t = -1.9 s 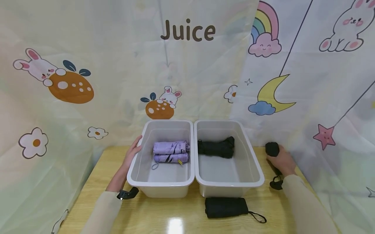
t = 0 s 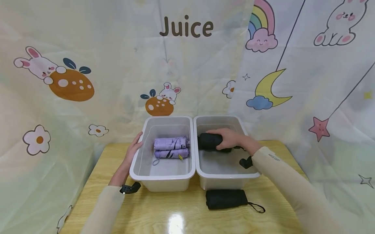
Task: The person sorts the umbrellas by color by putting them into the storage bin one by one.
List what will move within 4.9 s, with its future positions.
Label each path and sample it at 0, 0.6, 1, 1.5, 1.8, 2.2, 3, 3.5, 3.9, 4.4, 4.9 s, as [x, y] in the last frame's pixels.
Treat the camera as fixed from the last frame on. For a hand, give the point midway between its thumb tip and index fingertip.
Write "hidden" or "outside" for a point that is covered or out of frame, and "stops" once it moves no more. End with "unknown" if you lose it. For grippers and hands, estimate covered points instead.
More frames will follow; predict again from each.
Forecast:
black folded umbrella: [215, 142] [213, 148] [213, 151] [214, 154] stops
black folded umbrella: [226, 199] [226, 199] [226, 199] [226, 199] [226, 199] [226, 199] [226, 199] [227, 200] [226, 205] [224, 207] [224, 202]
right hand: [212, 141] [209, 149] [209, 152] [209, 155] [210, 155] [210, 143] [214, 192] [219, 213] [218, 209] [214, 209] [216, 205]

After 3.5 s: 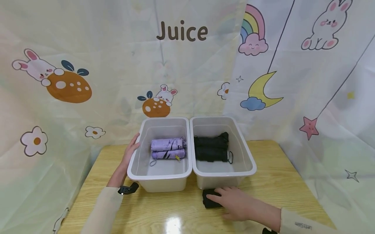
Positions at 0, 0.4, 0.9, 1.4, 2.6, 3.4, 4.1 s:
black folded umbrella: [223, 198] [222, 203] [220, 206] [220, 199] [214, 134] [210, 141] [210, 144]
right hand: [216, 210] [215, 207] [210, 207] [212, 201] [207, 133] [204, 142] [204, 144]

